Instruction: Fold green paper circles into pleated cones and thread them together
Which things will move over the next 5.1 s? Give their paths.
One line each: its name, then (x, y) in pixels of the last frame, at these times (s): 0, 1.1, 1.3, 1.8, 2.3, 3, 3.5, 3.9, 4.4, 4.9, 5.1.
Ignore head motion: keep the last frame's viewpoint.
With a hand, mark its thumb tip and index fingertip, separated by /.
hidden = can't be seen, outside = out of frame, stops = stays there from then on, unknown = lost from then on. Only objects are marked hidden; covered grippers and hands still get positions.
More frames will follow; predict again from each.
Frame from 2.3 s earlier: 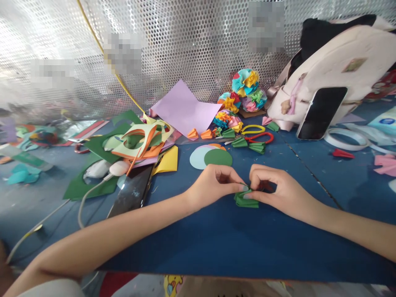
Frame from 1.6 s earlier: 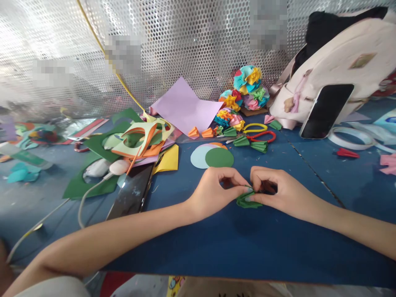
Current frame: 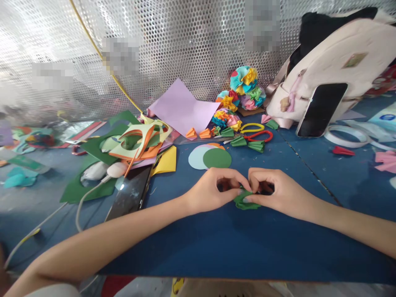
green pleated paper cone: (246, 200) (249, 200) (249, 199) (249, 199) (249, 197) (249, 199) (249, 198) (249, 199) (248, 200) (245, 191) (242, 189)
left hand: (244, 193)/(250, 192) (246, 193)/(247, 185) (245, 193)/(246, 186) (246, 195)/(246, 187) (248, 194)/(242, 183) (247, 197)/(244, 183) (244, 197)/(247, 179) (245, 198)/(249, 176) (242, 193)/(244, 180) (241, 182)/(243, 185) (239, 178)/(242, 182)
right hand: (243, 198)/(262, 196) (244, 193)/(261, 195) (244, 192)/(259, 193) (247, 192)/(256, 191) (248, 189)/(250, 188) (248, 189)/(249, 191) (248, 190)/(254, 197) (250, 190)/(253, 191) (247, 187)/(254, 193) (250, 185)/(254, 191) (259, 185)/(255, 184)

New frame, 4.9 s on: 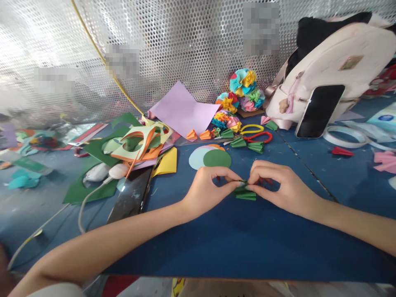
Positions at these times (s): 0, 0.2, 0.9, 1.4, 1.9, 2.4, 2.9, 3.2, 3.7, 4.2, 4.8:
green pleated paper cone: (245, 191) (242, 190) (240, 191) (244, 193) (243, 197) (240, 198) (239, 204) (240, 205) (239, 202) (242, 205) (239, 201)
thin metal needle: hidden (258, 194) (256, 182) (245, 183) (244, 187) (242, 184) (244, 189) (243, 191) (242, 188) (242, 191) (240, 192)
left hand: (240, 182)/(243, 185) (238, 178)/(241, 182) (238, 180)/(244, 182) (240, 185)/(245, 184) (241, 188)/(241, 189) (234, 184)/(241, 189) (239, 192)/(241, 195) (241, 195)/(240, 197) (236, 188)/(241, 194) (238, 193)/(240, 197) (237, 194)/(235, 196)
right hand: (249, 186)/(254, 191) (258, 185)/(255, 185) (260, 176)/(258, 179) (258, 180)/(249, 181) (256, 184)/(249, 186) (255, 182)/(247, 181) (259, 186)/(251, 190) (260, 188)/(248, 190) (257, 188)/(248, 190) (254, 188)/(247, 189) (247, 191)/(245, 192)

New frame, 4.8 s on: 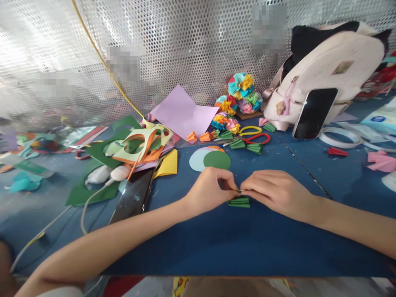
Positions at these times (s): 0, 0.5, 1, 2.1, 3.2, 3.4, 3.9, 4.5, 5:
green pleated paper cone: (239, 200) (242, 198) (242, 196) (242, 197) (245, 196) (244, 198) (244, 194) (241, 183) (236, 180)
thin metal needle: (239, 191) hidden hidden hidden hidden hidden hidden (250, 174) (252, 192)
left hand: (237, 193)/(235, 196) (239, 187)/(237, 186) (240, 191)/(238, 188) (236, 190)/(237, 194) (240, 191)/(242, 194) (239, 192)/(243, 195) (237, 188)/(242, 191) (234, 182)/(240, 182) (230, 185)/(231, 184)
right hand: (247, 190)/(244, 192) (245, 189)/(244, 194) (247, 187)/(246, 192) (247, 189)/(243, 190) (251, 188)/(249, 192) (252, 191)/(251, 195) (251, 187)/(252, 191) (259, 171)/(259, 171) (252, 185)/(249, 180)

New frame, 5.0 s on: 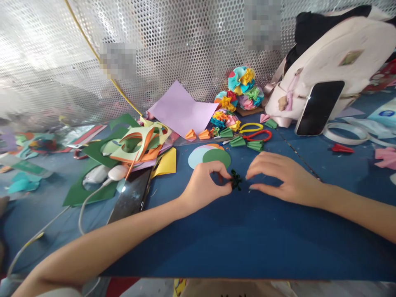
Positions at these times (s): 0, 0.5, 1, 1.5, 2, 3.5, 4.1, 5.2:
green pleated paper cone: (236, 180) (240, 181) (244, 183) (248, 201) (251, 216) (242, 210) (240, 205) (245, 207)
left hand: (229, 184)/(230, 184) (238, 188)/(234, 172) (247, 190)/(240, 174) (244, 193)/(245, 187) (245, 212)/(247, 201) (245, 217)/(241, 205) (245, 198)/(241, 195) (242, 205)/(242, 204)
right hand: (252, 185)/(249, 180) (252, 189)/(250, 181) (256, 184)/(252, 180) (255, 194)/(250, 194) (254, 202)/(248, 205) (258, 181)/(251, 181) (254, 201)/(248, 199) (259, 183)/(250, 186)

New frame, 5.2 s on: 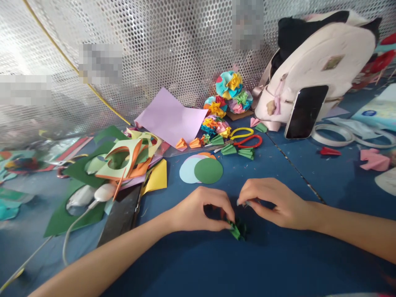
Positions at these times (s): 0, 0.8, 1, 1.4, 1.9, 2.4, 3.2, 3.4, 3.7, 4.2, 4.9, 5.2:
green pleated paper cone: (237, 229) (234, 209) (236, 213) (238, 216) (238, 212) (238, 212) (228, 205) (227, 206) (224, 207) (233, 216) (233, 221) (232, 224)
thin metal needle: (248, 208) (248, 208) (248, 208) (248, 208) (248, 208) (248, 208) (248, 208) (248, 199) (243, 199) (237, 203) (238, 209) (237, 207)
left hand: (234, 228)/(234, 226) (235, 208)/(233, 203) (238, 212)/(235, 204) (246, 222)/(233, 212) (237, 205)/(238, 200) (236, 204)/(236, 198) (224, 194)/(227, 194) (224, 194)/(225, 192) (225, 195)/(226, 197) (232, 204)/(233, 206) (233, 206)/(234, 211) (232, 205)/(235, 211)
right hand: (251, 202)/(241, 207) (240, 208)/(243, 208) (239, 207)/(245, 210) (242, 209)/(249, 214) (242, 205)/(251, 210) (242, 206)/(251, 211) (255, 203)/(248, 194) (254, 192)/(255, 190) (252, 190)/(249, 190) (251, 203)/(248, 205) (250, 205)/(244, 209) (249, 203)/(243, 205)

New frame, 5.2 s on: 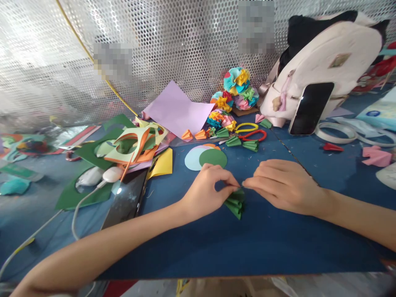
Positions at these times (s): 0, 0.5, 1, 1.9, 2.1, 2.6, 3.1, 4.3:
green pleated paper cone: (235, 203) (239, 205) (238, 203) (241, 201) (242, 201) (241, 198) (243, 198) (242, 186)
thin metal needle: (241, 186) (241, 188) (243, 188) hidden hidden hidden hidden (253, 175)
left hand: (236, 187)/(239, 192) (238, 193)/(234, 194) (237, 193)/(234, 193) (238, 196)/(236, 200) (240, 198)/(238, 198) (238, 195)/(238, 197) (238, 194)/(240, 196) (230, 188)/(234, 190)
right hand: (253, 183)/(247, 186) (254, 182)/(247, 184) (245, 188)/(243, 188) (247, 196)/(245, 195) (248, 193)/(245, 196) (246, 192)/(245, 194) (250, 189)/(245, 193) (262, 160)/(266, 169)

